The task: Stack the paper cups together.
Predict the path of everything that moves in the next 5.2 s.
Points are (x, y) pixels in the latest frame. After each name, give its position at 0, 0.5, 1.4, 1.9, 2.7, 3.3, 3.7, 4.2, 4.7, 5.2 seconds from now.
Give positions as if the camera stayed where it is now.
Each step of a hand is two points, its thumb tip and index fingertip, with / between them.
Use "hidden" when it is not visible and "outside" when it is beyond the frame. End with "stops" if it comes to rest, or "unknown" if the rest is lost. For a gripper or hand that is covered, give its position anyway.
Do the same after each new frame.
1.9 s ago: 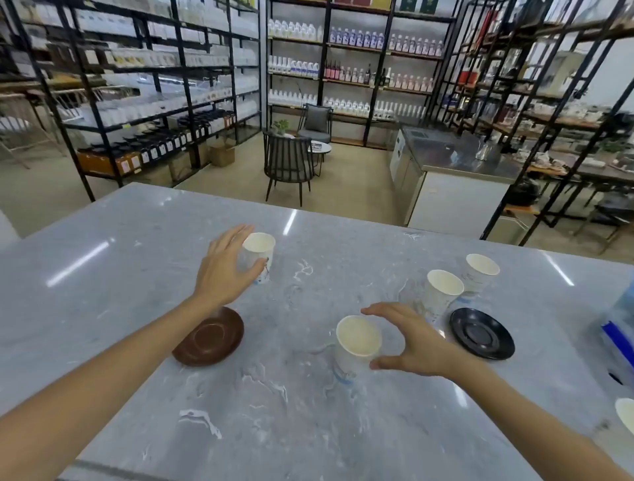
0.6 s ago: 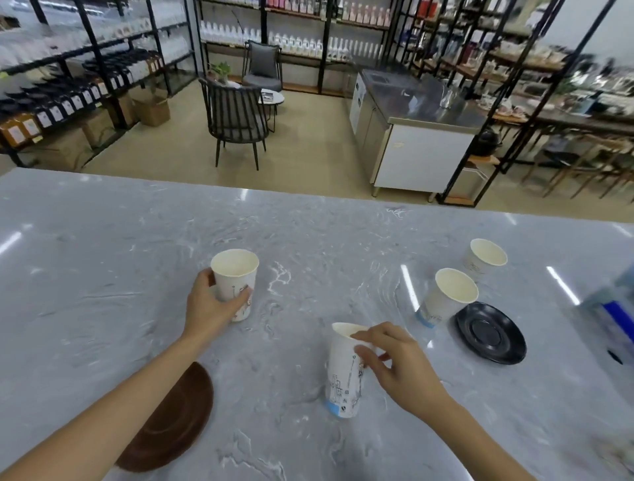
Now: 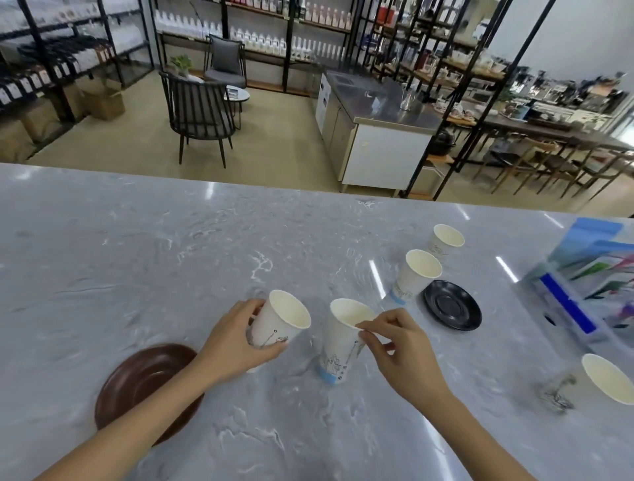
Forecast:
white paper cup: (276, 326) (317, 388) outside (446, 356) (453, 351) (550, 351) (550, 348) (529, 330) (483, 331) (482, 336)
white paper cup: (345, 340) (402, 332) (542, 446) (439, 316) (439, 314) hidden hidden hidden hidden hidden
white paper cup: (415, 276) (415, 276) (415, 276) (415, 276) (444, 272) (539, 269) (537, 278) (501, 285) (446, 293) (446, 299)
white paper cup: (444, 243) (444, 243) (444, 243) (444, 243) (444, 243) (444, 243) (444, 243) (444, 243) (444, 243) (456, 253)
left hand: (285, 348)/(270, 308) (335, 415)/(314, 360) outside/(489, 443) (463, 357)/(431, 337) (468, 346)/(441, 335) (581, 346)/(524, 330) (578, 341)/(525, 328) (552, 326)/(508, 311) (497, 329)/(471, 317) (505, 333)/(463, 323)
right hand: (365, 337)/(359, 326) (436, 324)/(431, 310) (579, 467)/(558, 457) (486, 289)/(470, 281) (475, 250)/(464, 251) (598, 244)/(594, 247) (600, 262)/(594, 264) (559, 283)/(550, 285) (484, 245)/(472, 240) (479, 243)/(470, 244)

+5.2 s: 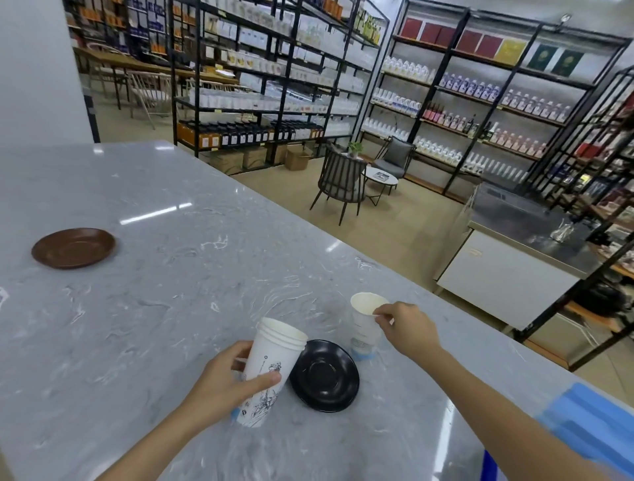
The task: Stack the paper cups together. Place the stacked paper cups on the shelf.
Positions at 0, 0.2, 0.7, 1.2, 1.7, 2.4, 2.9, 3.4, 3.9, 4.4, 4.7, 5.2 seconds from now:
white paper cup: (267, 377) (271, 380) (289, 406) (294, 463) outside outside outside outside outside outside outside outside
white paper cup: (367, 323) (362, 313) (338, 312) (316, 380) (261, 480) outside outside hidden hidden hidden hidden hidden
white paper cup: outside outside outside outside outside outside (293, 443) (189, 422) (63, 395) hidden hidden hidden
left hand: (277, 380)/(266, 353) (280, 385)/(270, 356) (303, 418)/(288, 369) outside/(284, 403) outside outside outside outside/(149, 480) outside/(22, 469) outside outside outside
right hand: (380, 316)/(375, 314) (380, 302)/(374, 299) (379, 305)/(369, 298) (357, 405)/(340, 391) outside outside (346, 426)/(327, 417) (235, 449)/(215, 442) (97, 440)/(75, 409) outside outside outside

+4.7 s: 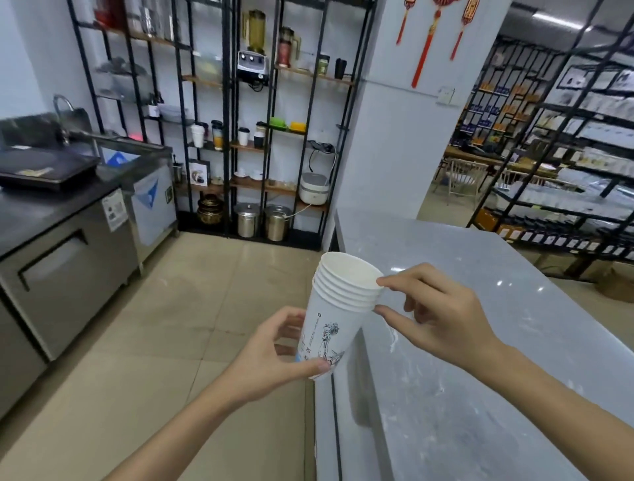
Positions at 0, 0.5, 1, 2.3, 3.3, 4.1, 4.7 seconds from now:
white paper cup: (332, 327) (292, 210) (292, 151) (306, 78) (328, 59) (344, 61) (341, 67)
left hand: (328, 366)/(316, 321) (291, 232)/(282, 208) (291, 168)/(285, 152) (306, 87)/(303, 80) (328, 67)/(326, 58) (343, 69)/(341, 62) (340, 75)/(338, 69)
right hand: (383, 306)/(385, 282) (322, 188)/(321, 173) (311, 132)/(310, 121) (317, 66)/(316, 56) (336, 49)/(337, 41) (350, 49)/(352, 43) (348, 56)/(349, 52)

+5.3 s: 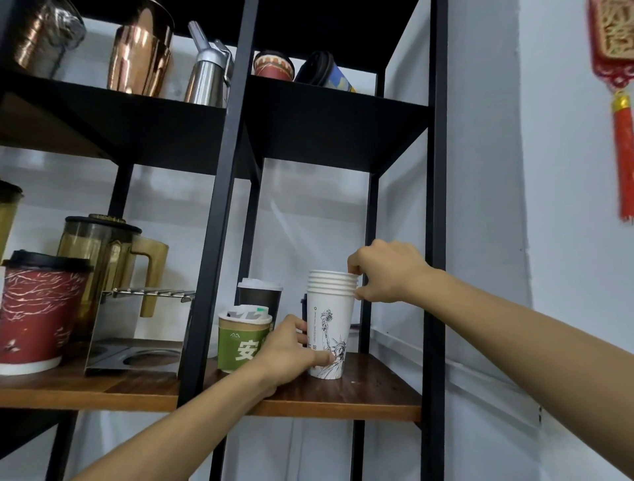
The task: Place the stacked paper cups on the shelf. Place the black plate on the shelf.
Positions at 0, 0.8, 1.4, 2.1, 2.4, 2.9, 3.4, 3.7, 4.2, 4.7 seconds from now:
left hand: (330, 365)/(309, 335) (277, 342)/(290, 290) outside/(155, 366) unknown
right hand: (358, 287)/(354, 276) (335, 286)/(352, 239) outside/(306, 349) unknown

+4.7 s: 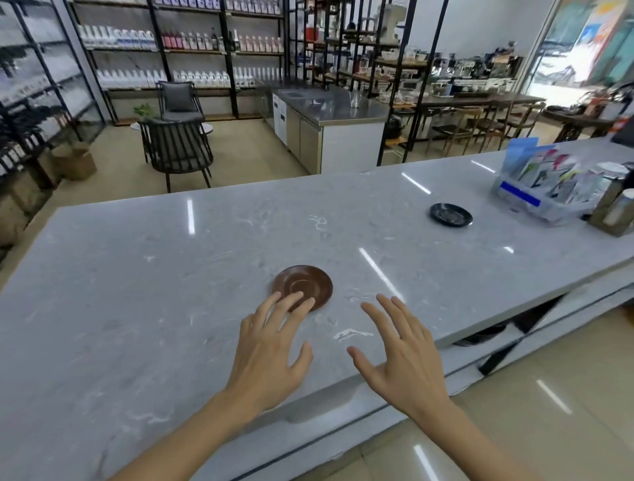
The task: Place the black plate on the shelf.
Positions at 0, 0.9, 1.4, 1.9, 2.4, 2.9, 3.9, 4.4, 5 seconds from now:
black plate: (451, 214) (451, 214) (451, 214) (449, 218) (449, 222) (438, 218) (333, 266) (299, 286) (299, 295)
left hand: (307, 344)/(308, 302) (454, 268)/(437, 247) (443, 233)/(431, 218) (446, 216)/(429, 206) (456, 224)/(435, 202) (451, 220)/(427, 190) (348, 267)/(308, 239) (313, 288)/(273, 259) (311, 295)/(272, 273)
right hand: (352, 349)/(366, 305) (482, 269)/(480, 245) (475, 227)/(474, 213) (462, 217)/(462, 199) (467, 219)/(456, 193) (460, 217)/(439, 188) (356, 265)/(328, 226) (322, 284)/(292, 248) (319, 291)/(294, 265)

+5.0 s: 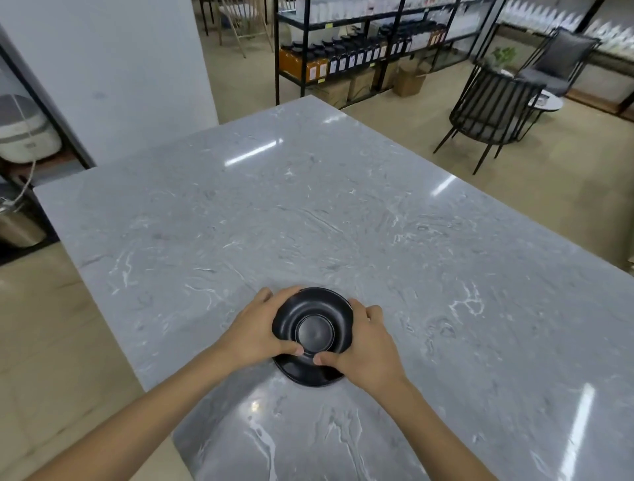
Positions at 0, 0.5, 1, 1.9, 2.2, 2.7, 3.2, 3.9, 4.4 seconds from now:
black plate: (313, 335) (312, 339) (316, 340) outside outside outside outside outside outside
left hand: (303, 353)/(304, 284) (301, 354)/(306, 291) (302, 357)/(309, 294) outside/(200, 445) outside outside outside outside outside
right hand: (313, 363)/(340, 304) (312, 364)/(335, 309) (312, 366)/(348, 304) outside/(239, 432) outside outside outside outside outside

